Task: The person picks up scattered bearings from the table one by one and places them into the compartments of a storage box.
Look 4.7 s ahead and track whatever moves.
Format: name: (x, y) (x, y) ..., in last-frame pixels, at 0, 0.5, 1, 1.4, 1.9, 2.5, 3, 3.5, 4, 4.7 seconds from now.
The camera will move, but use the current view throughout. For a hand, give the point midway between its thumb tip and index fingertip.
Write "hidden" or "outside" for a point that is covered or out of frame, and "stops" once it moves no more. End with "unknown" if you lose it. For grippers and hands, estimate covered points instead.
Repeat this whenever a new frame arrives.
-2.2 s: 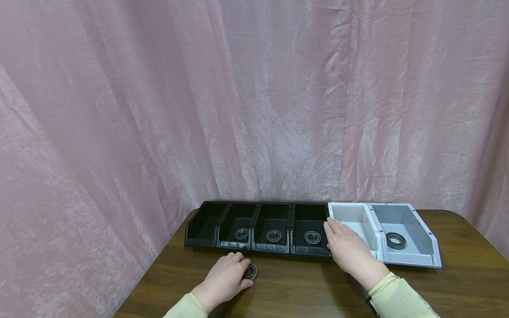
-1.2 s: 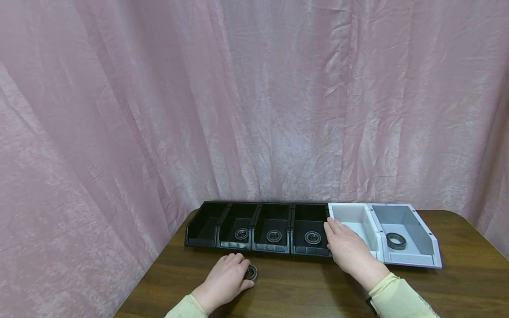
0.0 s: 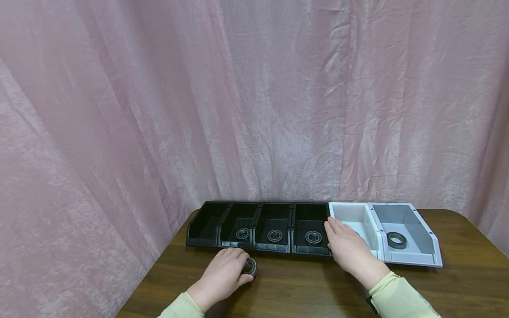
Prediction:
metal ball bearing: (248, 266) (246, 260) (241, 255) (237, 249) (232, 242) (227, 235) (225, 230) (222, 224) (220, 222) (218, 218)
left hand: (248, 268) (245, 261) (241, 254) (237, 248) (232, 242) (228, 236) unknown

